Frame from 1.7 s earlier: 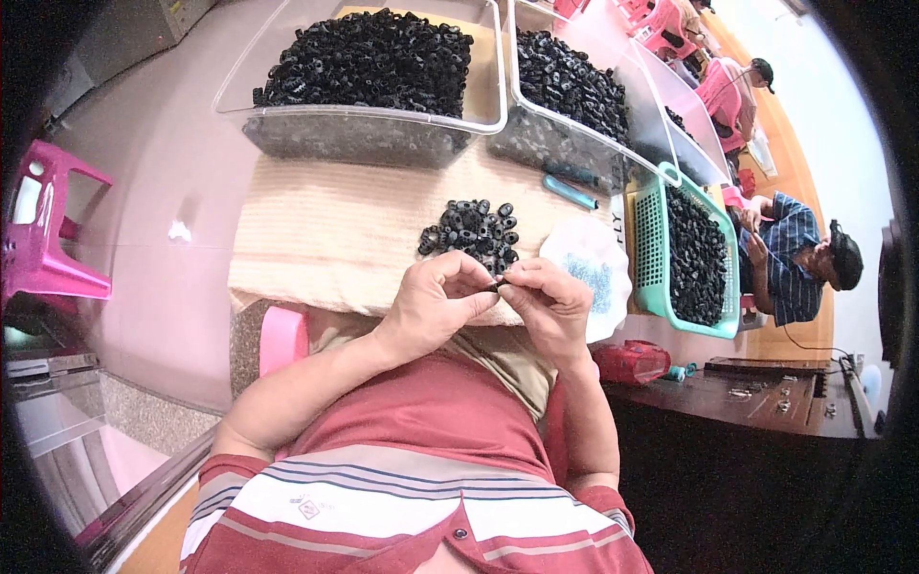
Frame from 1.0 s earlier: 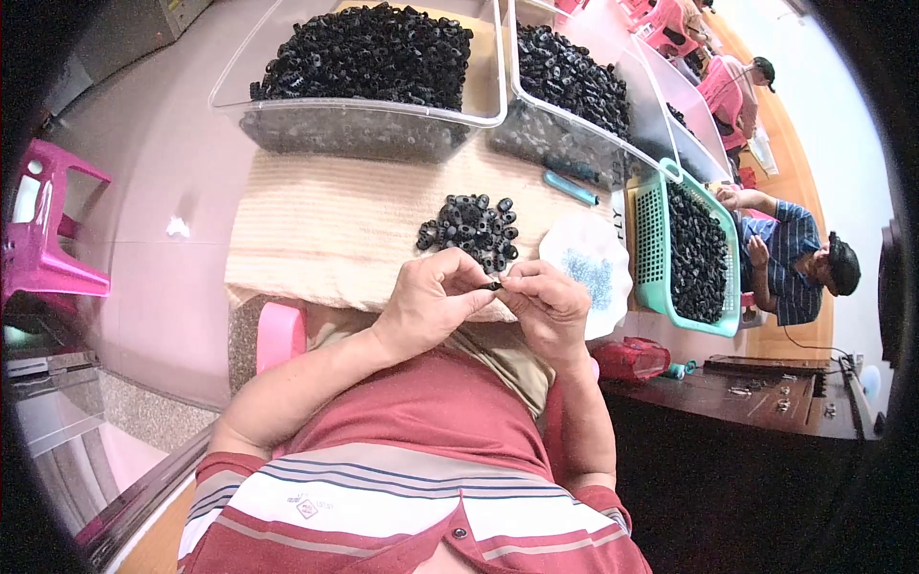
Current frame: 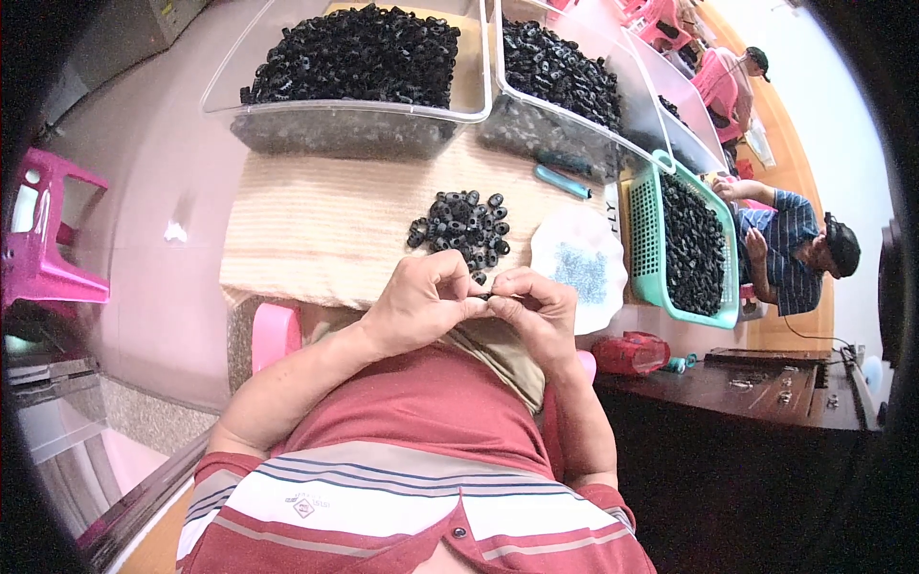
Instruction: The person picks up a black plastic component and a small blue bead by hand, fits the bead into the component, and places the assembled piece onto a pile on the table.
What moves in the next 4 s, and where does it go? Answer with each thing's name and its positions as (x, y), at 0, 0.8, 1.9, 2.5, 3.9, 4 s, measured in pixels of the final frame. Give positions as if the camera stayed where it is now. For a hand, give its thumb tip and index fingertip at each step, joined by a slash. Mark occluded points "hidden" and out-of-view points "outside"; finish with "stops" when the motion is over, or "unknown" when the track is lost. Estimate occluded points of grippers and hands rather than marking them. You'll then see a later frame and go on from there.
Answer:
black plastic component: (485, 297) (486, 283) (485, 293) (482, 295) (485, 336) (486, 336)
left hand: (474, 302)/(457, 300) (482, 292)/(470, 283) (483, 302)/(471, 293) (480, 306)/(466, 295) (480, 344)/(472, 321) (478, 346)/(471, 323)
right hand: (492, 305)/(495, 297) (486, 302)/(494, 278) (492, 302)/(495, 290) (493, 304)/(494, 294) (488, 352)/(488, 334) (487, 355)/(486, 336)

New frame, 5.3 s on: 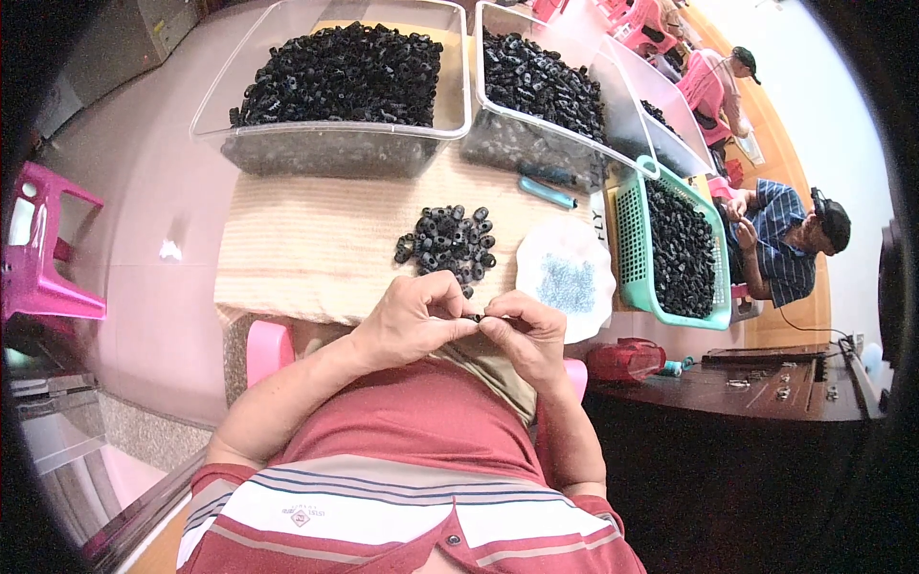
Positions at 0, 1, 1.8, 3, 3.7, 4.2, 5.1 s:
black plastic component: (477, 317) (475, 313) (474, 311) (474, 306) hidden hidden (613, 157)
left hand: (469, 325)/(452, 317) (471, 321)/(461, 313) (467, 318)/(462, 307) (469, 312)/(457, 305) (470, 314)/(454, 305) (471, 318)/(457, 307) (463, 292)/(453, 294)
right hand: (483, 324)/(487, 320) (483, 316)/(488, 309) (476, 321)/(484, 310) (474, 323)/(483, 295) (467, 323)/(475, 306) (466, 325)/(477, 304) (601, 164)/(618, 143)

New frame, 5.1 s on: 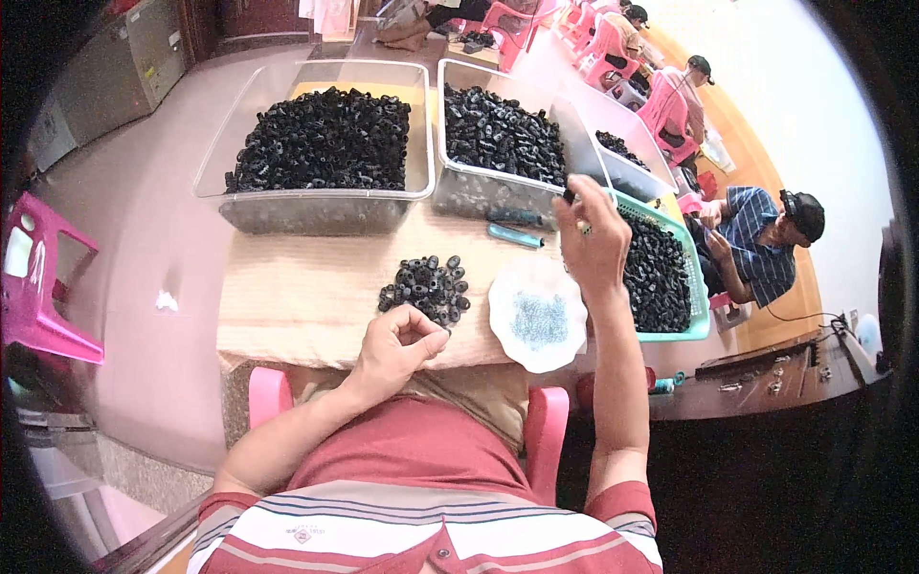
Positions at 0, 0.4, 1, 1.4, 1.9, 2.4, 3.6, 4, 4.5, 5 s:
black plastic component: (462, 303) (462, 303) (464, 300) (448, 313) (448, 330) (450, 345) (448, 347) (448, 343) (448, 340) (455, 351)
small blue bead: hidden hidden hidden hidden hidden hidden hidden (552, 301) (550, 299) (509, 332)
left hand: (443, 333)/(434, 336) (434, 321)/(425, 321) (413, 299)/(405, 302) (434, 317)/(428, 307) (440, 335)/(439, 328) (448, 351)/(450, 337) (448, 355)/(452, 340) (446, 351)/(449, 340) (447, 347)/(447, 339) (456, 359)/(458, 350)
right hand: (558, 204)/(572, 182) (546, 214)/(550, 199) (473, 310)/(468, 291) (456, 327)/(454, 305) (450, 345)/(456, 331) (471, 345)/(470, 334) (554, 297)/(550, 286) (559, 305)/(558, 297) (552, 308)/(554, 296) (512, 337)/(516, 330)

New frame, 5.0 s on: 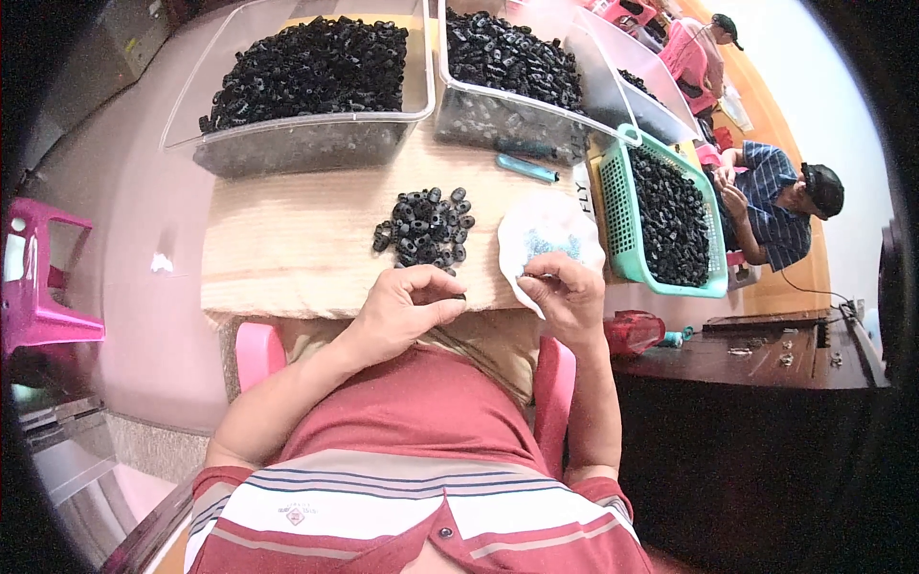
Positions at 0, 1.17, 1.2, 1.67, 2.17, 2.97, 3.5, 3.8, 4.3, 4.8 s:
black plastic component: (459, 297) (457, 293) (458, 292) (417, 237) (412, 233) (410, 230) (402, 224) stops
small blue bead: (520, 276) (461, 291) (461, 291) hidden hidden hidden hidden hidden hidden hidden
left hand: (460, 307)/(462, 295) (458, 304)/(449, 290) (457, 302)/(448, 289) (420, 247)/(411, 241) (414, 240)/(405, 236) (412, 238)/(404, 237) (404, 231)/(396, 231) stops
right hand: (523, 282)/(528, 274) (469, 315)/(465, 290) (470, 312)/(466, 288) (477, 276)/(468, 254) (456, 286)/(453, 265) (455, 280)/(449, 257) (442, 254)/(438, 225) (440, 243)/(436, 217) (450, 245)/(452, 225) (451, 228)/(444, 212)

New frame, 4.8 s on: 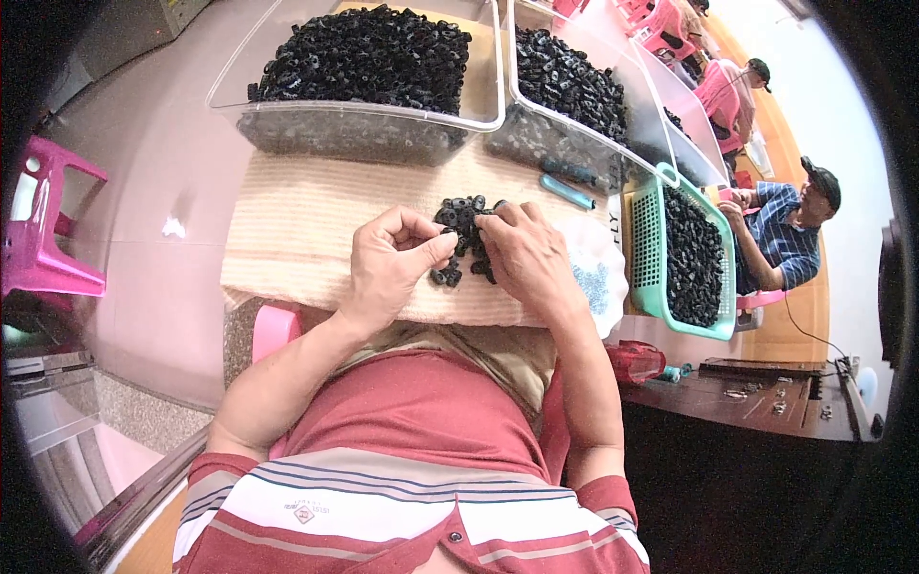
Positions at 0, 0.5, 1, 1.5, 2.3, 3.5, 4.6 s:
black plastic component: (447, 231) (446, 229) (447, 229) (450, 232) (450, 234) (472, 258) (472, 267)
left hand: (450, 240)/(439, 238) (449, 238)/(436, 237) (449, 238)/(438, 236) (451, 240)/(441, 237) (451, 243)/(441, 240) (468, 269)/(462, 261) (468, 280)/(462, 267)
right hand: (490, 240)/(485, 223) (472, 242)/(465, 218) (487, 224)/(479, 208) (485, 220)/(471, 204) (477, 217)/(477, 207) (491, 261)/(491, 248) (482, 277)/(484, 264)

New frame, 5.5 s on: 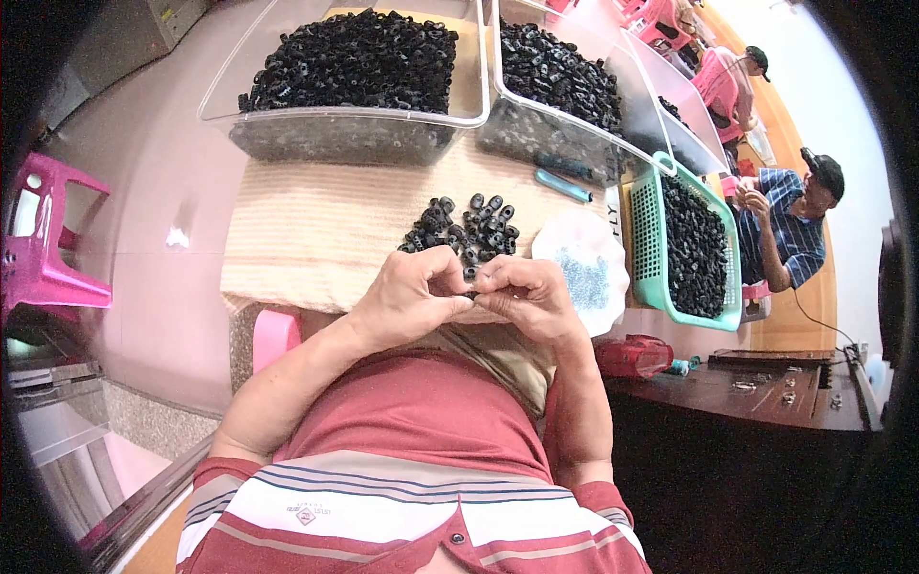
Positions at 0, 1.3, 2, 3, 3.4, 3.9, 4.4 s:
black plastic component: (471, 294) (460, 269) (456, 267) (474, 268) (481, 268) (536, 189) (543, 48)
left hand: (462, 300)/(454, 291) (464, 278)/(448, 264) (460, 279)/(443, 268) (466, 286)/(453, 271) (477, 277)/(467, 262) (532, 200)/(534, 185) (540, 54)/(538, 42)
right hand: (478, 302)/(482, 292) (463, 288)/(467, 259) (456, 287)/(464, 264) (460, 294)/(469, 271) (481, 312)/(501, 290) (490, 315)/(505, 301) (504, 310)/(518, 296)

